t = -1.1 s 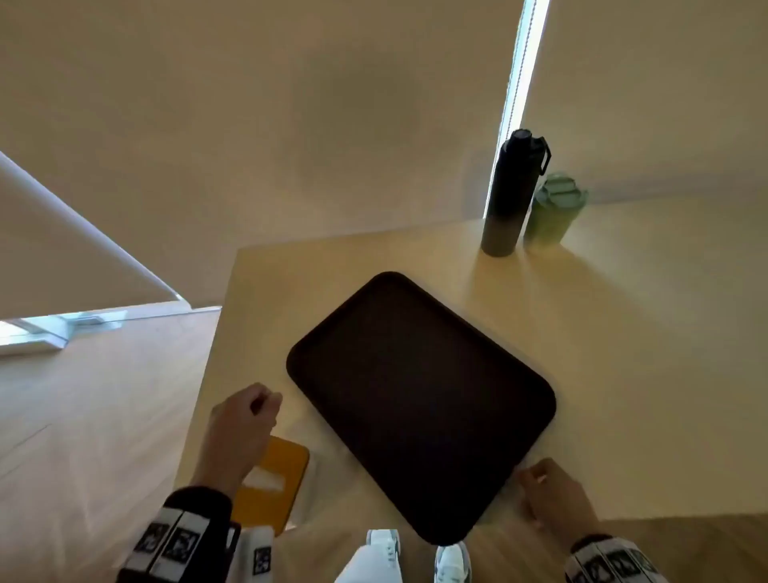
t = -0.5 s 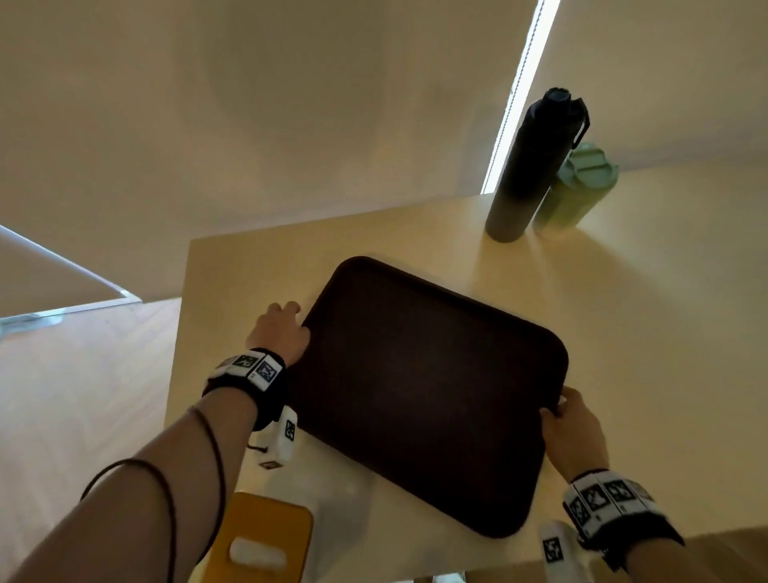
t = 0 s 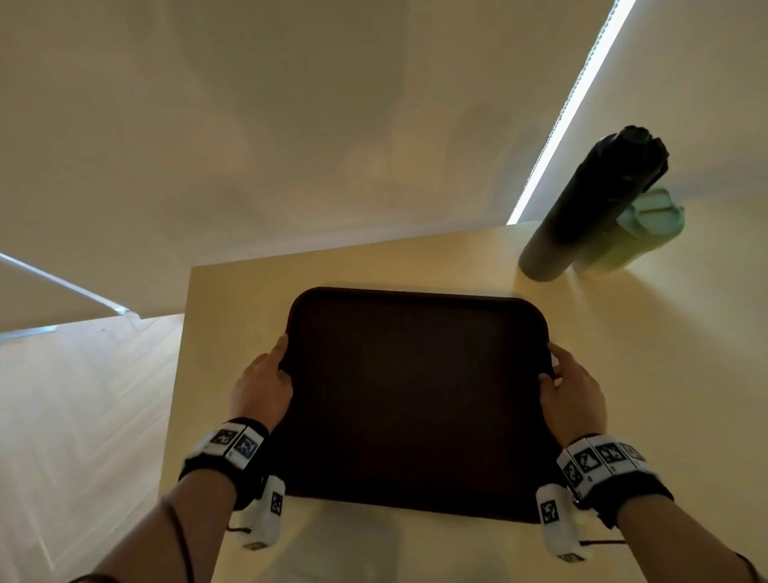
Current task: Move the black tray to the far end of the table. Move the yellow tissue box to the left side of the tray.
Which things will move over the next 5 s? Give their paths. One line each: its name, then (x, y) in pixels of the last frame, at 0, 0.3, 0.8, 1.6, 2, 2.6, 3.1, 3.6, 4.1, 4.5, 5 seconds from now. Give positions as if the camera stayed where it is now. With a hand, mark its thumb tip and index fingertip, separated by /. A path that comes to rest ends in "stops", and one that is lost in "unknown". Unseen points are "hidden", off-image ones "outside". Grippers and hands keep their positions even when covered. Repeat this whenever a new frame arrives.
black tray: (415, 397) (408, 363) (399, 333) (398, 325) (407, 321) stops
yellow tissue box: outside outside outside outside outside outside (194, 446) (189, 303) (196, 280) (195, 280) (197, 273)
left hand: (280, 370)/(284, 331) (278, 355)/(279, 318) (272, 329)/(274, 295) (267, 327)/(262, 304) (216, 498)/(224, 505) outside (155, 427)/(169, 441) (160, 286)/(172, 307) (162, 266)/(169, 290) (157, 262)/(175, 261) (161, 274)/(176, 264)
right hand: (546, 377)/(547, 344) (531, 322)/(528, 292) (515, 289)/(512, 263) (512, 295)/(521, 273) (372, 483)/(367, 470) outside (229, 424)/(234, 421) (210, 283)/(217, 285) (219, 259)/(229, 262) (220, 283)/(230, 272) (220, 262)/(207, 251)

